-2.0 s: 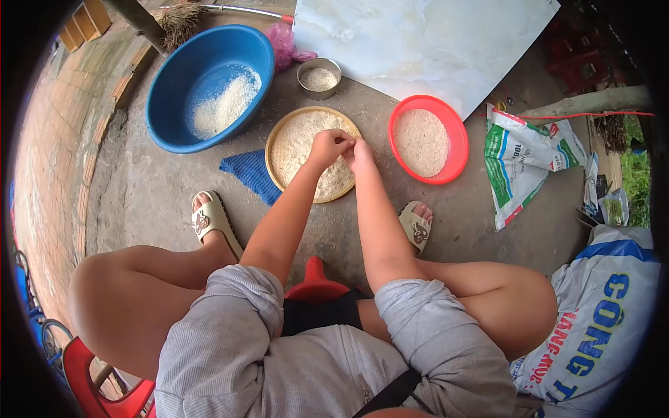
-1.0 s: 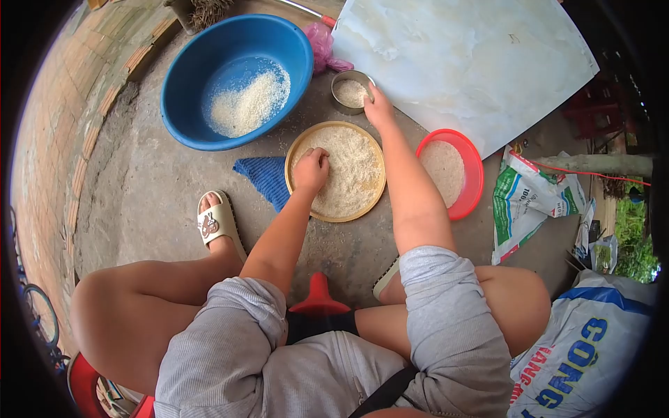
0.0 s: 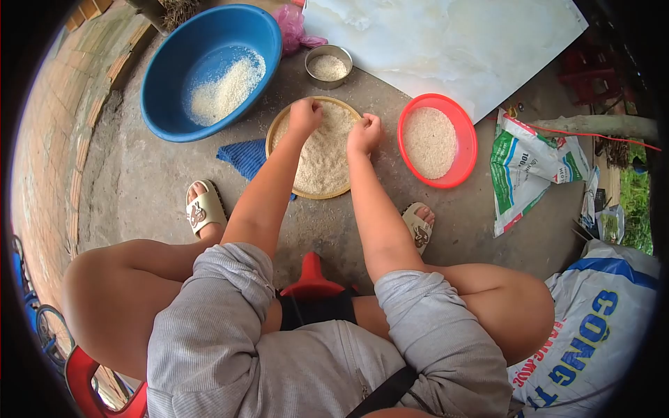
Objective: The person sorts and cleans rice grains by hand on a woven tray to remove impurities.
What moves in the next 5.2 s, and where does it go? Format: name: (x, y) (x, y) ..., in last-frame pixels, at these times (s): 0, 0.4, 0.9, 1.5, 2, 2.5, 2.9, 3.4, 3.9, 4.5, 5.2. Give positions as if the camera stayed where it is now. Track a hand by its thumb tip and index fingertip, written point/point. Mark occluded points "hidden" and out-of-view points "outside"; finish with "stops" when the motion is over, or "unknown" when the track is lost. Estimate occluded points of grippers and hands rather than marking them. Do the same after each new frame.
left hand: (320, 109)/(318, 107) (325, 119)/(323, 113) (323, 149)/(321, 144) (327, 178)/(328, 169) (330, 148)/(327, 141) (318, 188)/(316, 178) (326, 167)/(325, 161) (300, 175)/(299, 170) (308, 167)/(308, 163) (306, 163)/(304, 156) (310, 149)/(307, 143)
right hand: (367, 118)/(367, 117) (351, 109)/(340, 107) (350, 125)/(337, 123) (349, 123)/(338, 122) (328, 127)/(317, 128) (354, 128)/(342, 128) (340, 135)/(327, 138) (346, 130)/(341, 133) (342, 132)/(332, 136) (339, 134)/(331, 137) (331, 135)/(323, 140)

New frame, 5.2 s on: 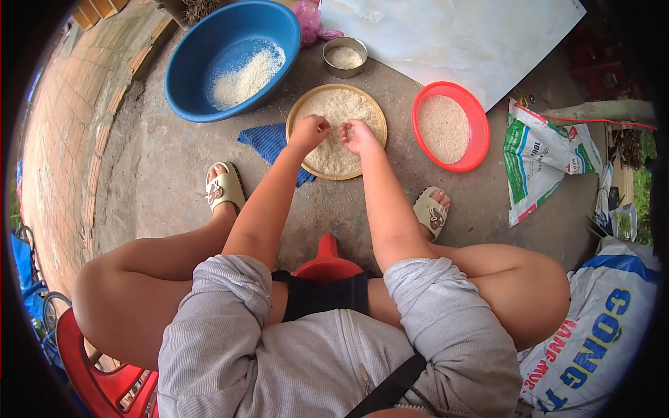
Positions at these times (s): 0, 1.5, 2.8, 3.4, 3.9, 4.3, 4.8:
round woven tray of rice: (337, 132) (337, 132) (337, 132) (357, 113) (408, 9) (355, 20) (354, 27)
left hand: (328, 131)/(326, 126) (327, 161)/(329, 159) (298, 116)/(289, 107) (303, 93)/(296, 99) outside outside outside
right hand: (349, 120)/(341, 125) (354, 123)/(346, 125) (368, 54)/(373, 53) (413, 111)/(412, 118) (514, 17)/(502, 26) (460, 33)/(457, 37) (460, 41)/(456, 38)

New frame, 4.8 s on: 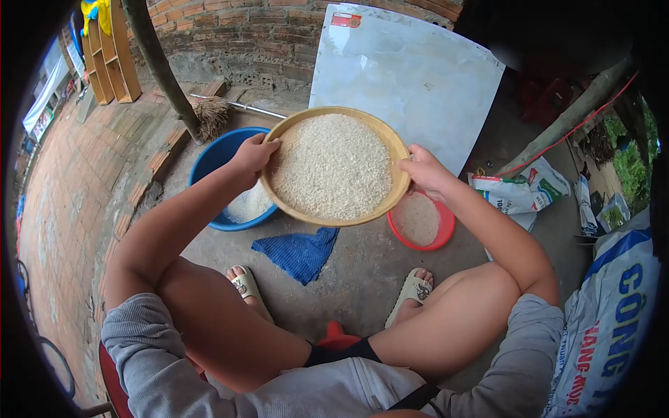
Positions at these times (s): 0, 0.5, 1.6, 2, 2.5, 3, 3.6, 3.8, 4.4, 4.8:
round woven tray of rice: (334, 166) (357, 174) (343, 165) (337, 166) (352, 171) (338, 167) (354, 173) (334, 168) (339, 168) (344, 171)
left hand: (279, 142)/(281, 145) (297, 154)/(296, 158) (286, 141)/(289, 142) (281, 142)/(285, 142) (293, 149)/(292, 147) (285, 142)/(287, 144) (298, 150)/(298, 152) (279, 142)/(281, 144) (286, 141)/(287, 143) (287, 146)/(289, 147)
right hand: (398, 160)/(397, 157) (414, 161)/(414, 156) (401, 160)/(404, 154) (397, 161)/(399, 155) (404, 161)/(404, 159) (399, 161)/(403, 157) (406, 160)/(406, 159) (395, 159)/(397, 157) (400, 160)/(400, 159) (401, 161)/(403, 159)

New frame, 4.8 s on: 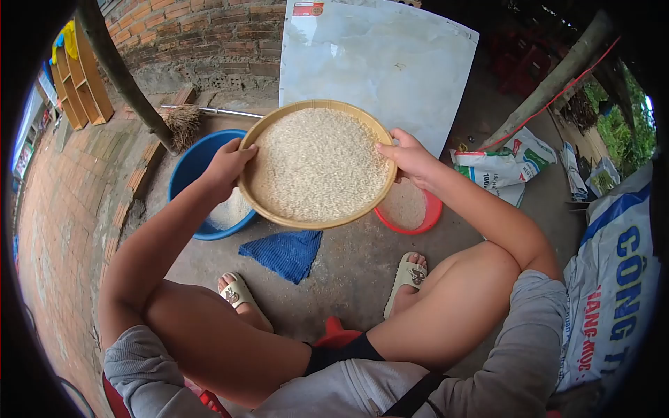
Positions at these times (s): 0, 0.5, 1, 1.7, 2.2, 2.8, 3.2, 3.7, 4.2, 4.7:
round woven tray of rice: (318, 164) (313, 163) (335, 167) (337, 169) (321, 164) (334, 169) (336, 167) (314, 159) (325, 161) (325, 164)
left hand: (256, 146)/(259, 146) (252, 142)/(256, 144) (273, 146)/(274, 146) (276, 151)/(276, 151) (258, 143)/(261, 145) (271, 152)/(272, 152) (274, 151)/(273, 154) (255, 144)/(257, 145) (263, 145)/(264, 145) (264, 145)/(265, 147)
right hand: (377, 147)/(379, 144) (371, 146)/(373, 141) (389, 148)/(391, 146) (390, 148)/(389, 145) (382, 149)/(381, 145) (387, 153)/(388, 150) (388, 146)/(388, 144) (375, 142)/(373, 140) (382, 146)/(381, 145) (383, 145)/(383, 143)

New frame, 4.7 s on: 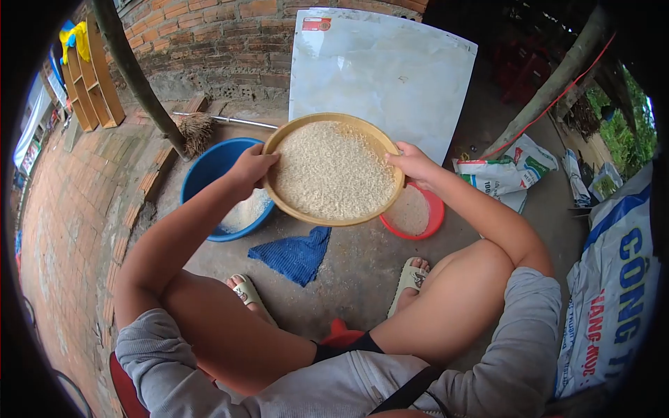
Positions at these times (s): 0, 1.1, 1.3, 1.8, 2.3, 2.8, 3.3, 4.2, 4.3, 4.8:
round woven tray of rice: (333, 169) (325, 174) (343, 174) (322, 174) (332, 170) (329, 171) (323, 172) (319, 171) (314, 174) (334, 170)
left hand: (278, 151)/(278, 153) (271, 160)/(275, 161) (285, 160)/(285, 161) (269, 159)/(272, 160) (275, 157)/(275, 156) (274, 156)/(274, 156) (270, 156)/(271, 157) (264, 152)/(266, 154) (260, 156)/(263, 159) (280, 153)/(278, 155)
right hand: (386, 153)/(386, 151) (383, 158)/(383, 158) (389, 158)/(389, 157) (379, 160)/(378, 159) (385, 151)/(386, 151) (386, 156)/(385, 156) (379, 155)/(379, 155) (374, 155)/(375, 157) (372, 153)/(372, 154) (387, 149)/(385, 153)

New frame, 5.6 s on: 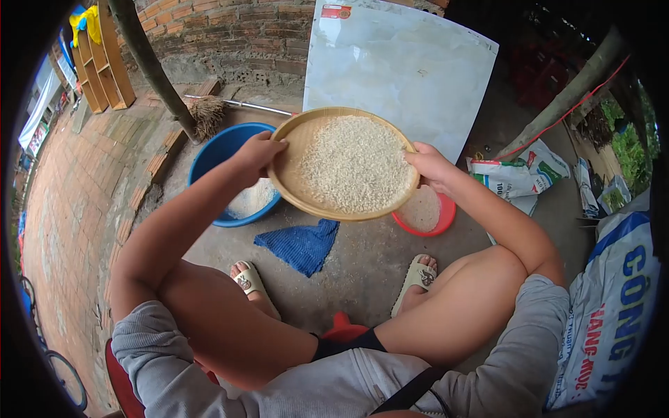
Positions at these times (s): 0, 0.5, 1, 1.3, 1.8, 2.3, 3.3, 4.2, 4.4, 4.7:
round woven tray of rice: (344, 163) (332, 167) (353, 164) (329, 171) (341, 198) (334, 220) stops
left hand: (287, 140)/(287, 140) (280, 144)/(283, 145) (297, 147)/(296, 149) (277, 143)/(277, 149) (301, 195)/(295, 199) (300, 222)/(293, 220) (341, 187)/(340, 181) (326, 198)/(324, 196) (293, 204)/(292, 203) (317, 210)/(316, 207)
right hand: (402, 152)/(400, 155) (393, 153)/(393, 158) (403, 148)/(402, 152) (386, 161)/(385, 165) (380, 187)/(384, 178) (368, 222)/(373, 208) (356, 191)/(348, 192) (362, 209)/(359, 210) (365, 210)/(361, 207) (351, 215)/(343, 217)

